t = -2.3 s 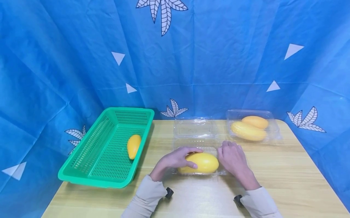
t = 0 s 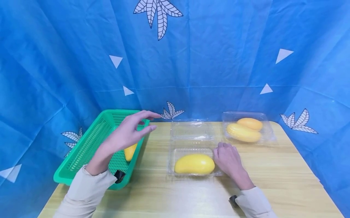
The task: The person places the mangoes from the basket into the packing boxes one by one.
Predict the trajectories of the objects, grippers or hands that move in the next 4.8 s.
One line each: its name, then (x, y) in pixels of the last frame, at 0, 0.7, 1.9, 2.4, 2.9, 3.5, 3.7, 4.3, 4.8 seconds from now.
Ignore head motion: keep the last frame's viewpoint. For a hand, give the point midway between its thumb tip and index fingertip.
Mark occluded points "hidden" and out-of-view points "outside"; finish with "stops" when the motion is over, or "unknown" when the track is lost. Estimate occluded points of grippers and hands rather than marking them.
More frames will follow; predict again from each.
small orange-yellow mango: (130, 150) (130, 150) (131, 149) (131, 149) (128, 149) (125, 139) (126, 137) (131, 128) (136, 122)
left hand: (156, 123) (136, 120) (131, 140) (132, 142) (130, 142) (128, 133) (129, 130) (134, 120) (137, 112)

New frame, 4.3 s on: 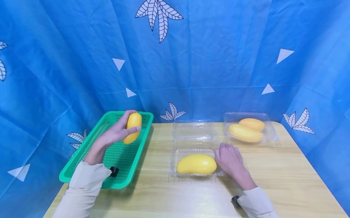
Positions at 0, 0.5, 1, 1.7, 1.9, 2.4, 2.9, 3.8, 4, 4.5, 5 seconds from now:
small orange-yellow mango: (132, 128) (137, 121) (143, 119) (154, 122) (158, 125) (175, 131) (179, 136) (185, 143) (186, 145) stops
left hand: (136, 120) (139, 113) (144, 112) (155, 115) (159, 119) (177, 129) (181, 136) (187, 144) (188, 146) (186, 148) (185, 149)

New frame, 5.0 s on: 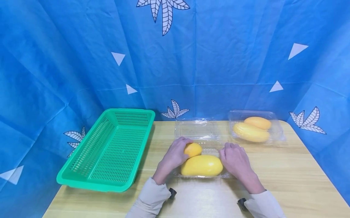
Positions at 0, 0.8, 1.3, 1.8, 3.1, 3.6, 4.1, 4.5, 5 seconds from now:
clear plastic clamshell box: (200, 156) (200, 156) (200, 156) (200, 156) (200, 152) (199, 147) (197, 143) (196, 139) (195, 136)
left hand: (188, 150) (184, 144) (174, 132) (174, 134) (176, 123) (175, 119) (175, 123) (173, 131) (175, 135)
right hand: (223, 153) (223, 152) (223, 153) (223, 153) (223, 151) (221, 146) (217, 141) (215, 136) (214, 132)

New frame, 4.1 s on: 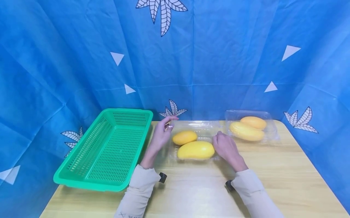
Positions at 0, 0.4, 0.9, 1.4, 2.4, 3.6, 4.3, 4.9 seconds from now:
clear plastic clamshell box: (195, 142) (194, 138) (193, 135) (194, 136) (193, 137) (192, 137) (192, 136) (194, 133)
left hand: (173, 122) (171, 130) (173, 134) (174, 137) (175, 142) (209, 155) (212, 147) (213, 145)
right hand: (214, 140) (212, 135) (211, 131) (215, 132) (214, 141) stops

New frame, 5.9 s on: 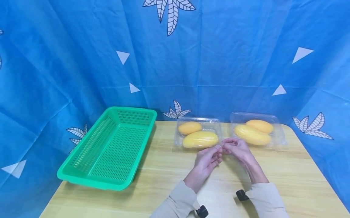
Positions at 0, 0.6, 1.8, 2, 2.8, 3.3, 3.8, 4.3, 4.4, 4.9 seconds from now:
left hand: (218, 148) (215, 156) (172, 133) (171, 135) (173, 139) stops
right hand: (221, 144) (220, 142) (220, 142) (220, 142) (222, 141) (222, 154) (210, 157) (190, 156) (187, 154) (182, 149)

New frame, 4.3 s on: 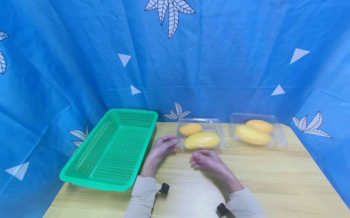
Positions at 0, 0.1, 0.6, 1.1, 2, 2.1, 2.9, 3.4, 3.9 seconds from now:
right hand: (191, 156) (189, 155) (183, 149) (179, 147) (178, 146) stops

